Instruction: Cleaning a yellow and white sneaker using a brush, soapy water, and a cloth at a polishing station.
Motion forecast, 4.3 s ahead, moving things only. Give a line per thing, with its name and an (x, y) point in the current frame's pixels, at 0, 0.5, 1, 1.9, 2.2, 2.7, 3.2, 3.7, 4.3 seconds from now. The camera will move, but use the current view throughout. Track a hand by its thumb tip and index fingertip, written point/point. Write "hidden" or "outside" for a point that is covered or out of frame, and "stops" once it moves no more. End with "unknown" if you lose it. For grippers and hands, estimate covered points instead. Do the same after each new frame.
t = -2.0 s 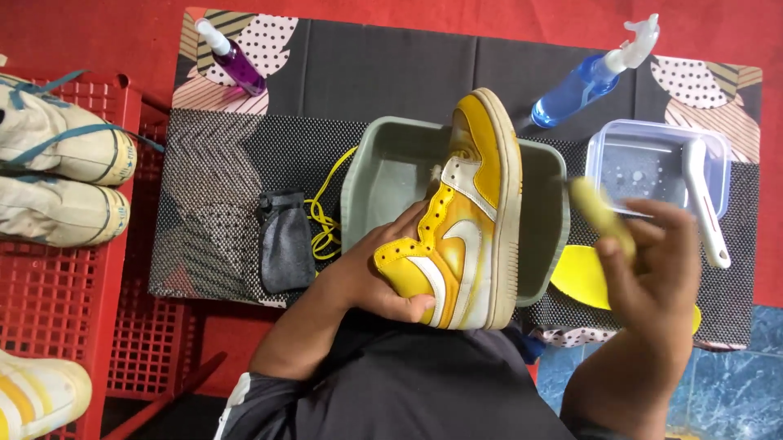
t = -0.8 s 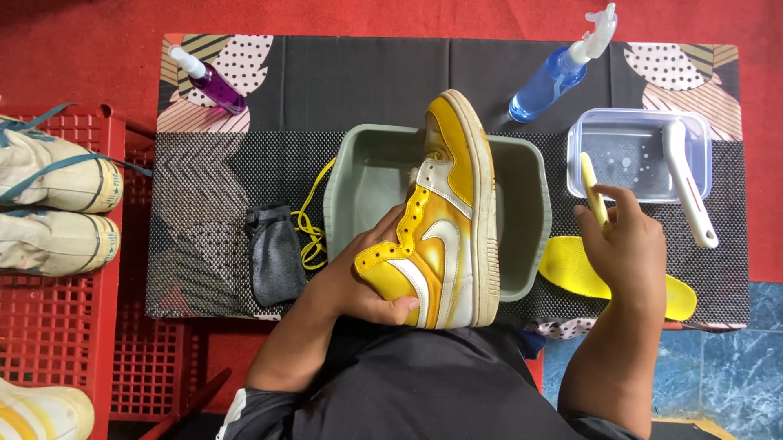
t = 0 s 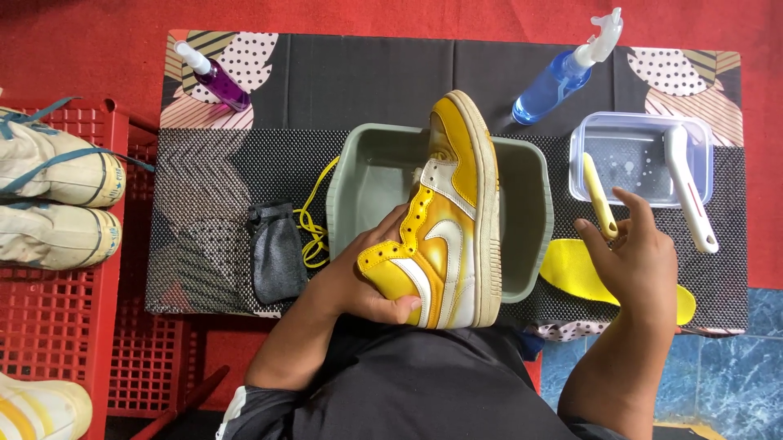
small yellow brush: (598, 196) (591, 184) stops
dark gray cloth: (278, 253) (278, 253) (278, 253) (278, 253) (278, 254) (279, 255) (291, 365) (461, 287) (465, 295)
left hand: (412, 303)/(433, 208) (412, 303)/(434, 211) (412, 304)/(432, 208) (407, 326)/(408, 226) (295, 212)/(305, 197) (290, 231)/(267, 201) (266, 345)/(274, 289) (397, 283)/(382, 230) (428, 310)/(400, 282)
right hand: (581, 226)/(615, 195) (579, 216)/(595, 191) (574, 216)/(601, 179) (473, 317)/(508, 301) (488, 309)/(514, 296) (502, 296)/(526, 294) (526, 326)/(537, 313) (523, 385)/(512, 257) (535, 324)/(587, 264)

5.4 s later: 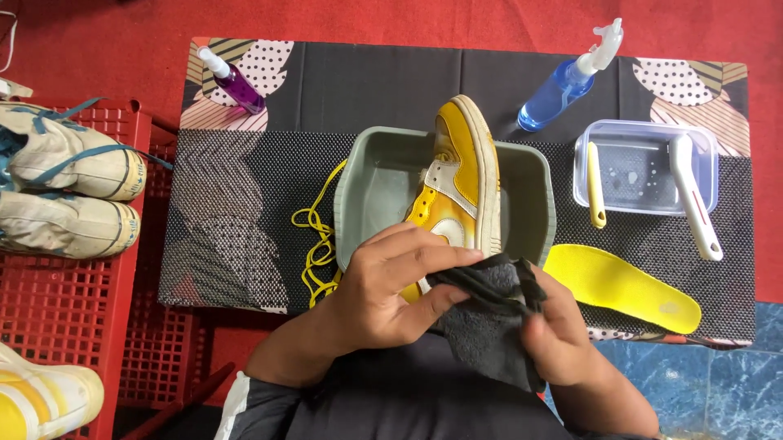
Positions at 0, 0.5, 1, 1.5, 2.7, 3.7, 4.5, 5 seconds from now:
yellow and white high-top sneaker: (454, 220) (454, 220) (454, 220) (454, 220) (435, 258) (434, 244) (447, 239) (451, 237)
dark gray cloth: (492, 318) (481, 311) (486, 323) (542, 327) (443, 212) (431, 177) (468, 170) (487, 148)
left hand: (470, 293)/(478, 256) (449, 283)/(438, 257) (443, 289)/(456, 288) (434, 271)/(444, 248) (430, 322)/(431, 230) (419, 302)/(424, 224) (420, 298)/(418, 206) (433, 297)/(431, 224)
right hand: (530, 319)/(483, 272) (500, 328)/(494, 279) (497, 354)/(485, 308) (550, 369)/(573, 296) (458, 238)/(460, 216) (436, 198)/(440, 186) (475, 204)/(465, 176) (489, 170)/(496, 156)

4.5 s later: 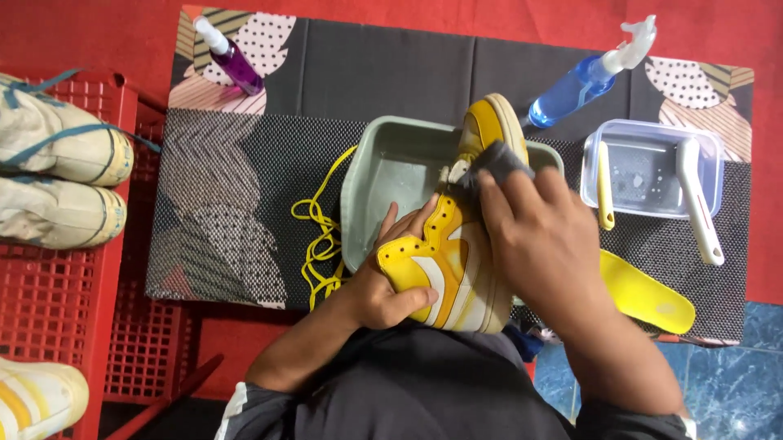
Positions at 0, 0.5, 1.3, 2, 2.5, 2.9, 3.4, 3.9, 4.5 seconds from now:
dark gray cloth: (493, 166) (521, 145) (515, 165) (498, 222) (486, 262) (502, 201) (486, 265) (487, 260) (492, 218)
left hand: (431, 297)/(432, 201) (445, 297)/(444, 220) (437, 283)/(448, 234) (436, 282)/(439, 239) (434, 276)/(438, 263) (434, 277)/(429, 265) (431, 274)/(429, 270) (430, 274)/(436, 266) (432, 274)/(426, 275)
right hand: (494, 202)/(485, 171) (515, 167)/(522, 152) (510, 202)/(520, 177) (508, 256)/(517, 240) (476, 297)/(486, 276) (508, 229)/(498, 199) (479, 302)/(491, 284) (482, 290)/(506, 301) (492, 245)/(494, 233)

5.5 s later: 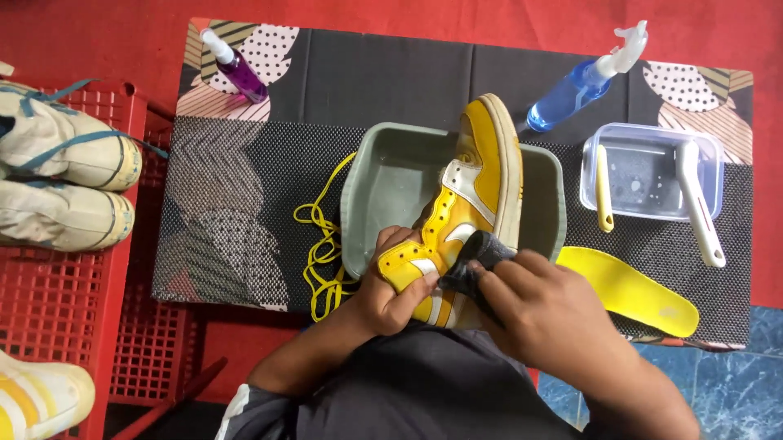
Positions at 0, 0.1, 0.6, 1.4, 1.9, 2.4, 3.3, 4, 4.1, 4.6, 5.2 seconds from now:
yellow and white high-top sneaker: (460, 227) (457, 224) (460, 225) (461, 228) (460, 211) (440, 213) (448, 227) (451, 224) (460, 228) (451, 244) (469, 192)
dark gray cloth: (477, 259) (474, 253) (464, 261) (475, 263) (469, 243) (466, 227) (474, 227) (477, 234) (475, 260) (464, 175) (482, 221)
left hand: (429, 274)/(432, 278) (431, 275)/(434, 264) (428, 269)/(434, 259) (425, 266)/(435, 238) (422, 262)/(428, 256) (424, 266)/(423, 265) (428, 268)/(425, 271) (428, 266)/(429, 264) (426, 266)/(434, 257) (431, 271)/(439, 243) (432, 271)/(446, 246)
right hand: (471, 294)/(487, 289) (478, 278)/(486, 265) (476, 281)/(464, 268) (493, 288)/(481, 260) (466, 283)/(446, 258) (462, 246)/(454, 233) (491, 235)/(494, 247) (491, 249)/(497, 257) (500, 279)/(499, 288) (463, 201)/(460, 179) (461, 258)/(437, 232)

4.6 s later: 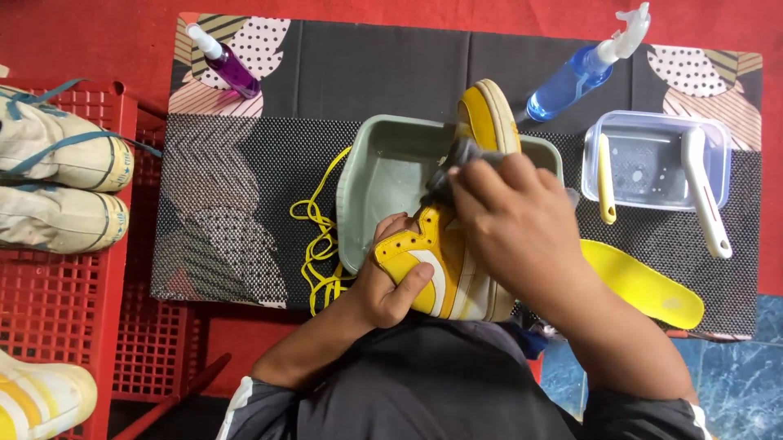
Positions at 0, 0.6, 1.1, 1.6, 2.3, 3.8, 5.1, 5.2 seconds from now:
yellow and white high-top sneaker: (447, 238) (465, 185) (463, 230) (453, 233) (459, 227) stops
dark gray cloth: (459, 167) (477, 216) (470, 271) (470, 150) (478, 130) (487, 250) (560, 269) (561, 267)
left hand: (427, 267)/(435, 238) (428, 267)/(442, 241) (425, 271)/(437, 250) (425, 267)/(441, 238) (425, 263)/(439, 228) (424, 261)/(428, 207) (422, 260)/(435, 214) (422, 262)/(435, 215)
right hand: (458, 194)/(455, 171) (456, 253)/(431, 227) (483, 302)/(466, 278) (469, 181)/(462, 165) (470, 160)/(463, 136) (473, 299)/(475, 277) (605, 224)/(577, 226) (614, 225)/(583, 220)

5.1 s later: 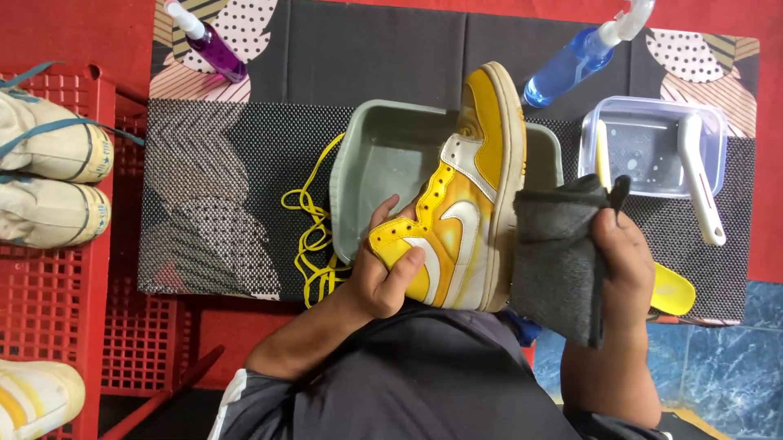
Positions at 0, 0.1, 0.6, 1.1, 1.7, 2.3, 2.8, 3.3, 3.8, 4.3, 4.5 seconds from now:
yellow and white high-top sneaker: (460, 213) (459, 213) (457, 199) (447, 218) (458, 215) (459, 214) (460, 212) (460, 209) (462, 215) (445, 237) (465, 184)
dark gray cloth: (559, 259) (559, 257) (460, 239) (486, 191) (471, 265) (474, 264) (476, 243) (468, 259) (475, 261) (450, 177) (464, 215)
left hand: (420, 251)/(433, 203) (420, 253)/(433, 205) (420, 251)/(435, 209) (420, 254)/(431, 205) (419, 258)/(432, 209) (419, 254)/(431, 203) (422, 253)/(430, 198) (422, 253)/(433, 206) (420, 256)/(432, 215) (422, 253)/(435, 235) (420, 253)/(430, 203)
right hand: (606, 213)/(576, 215) (615, 214)/(582, 209) (487, 267)/(470, 240) (514, 217)/(481, 187) (491, 281)/(473, 270) (494, 282)/(474, 272) (473, 291)/(457, 259) (489, 284)/(462, 258) (488, 288)/(466, 274) (450, 202)/(441, 176) (453, 252)/(430, 221)

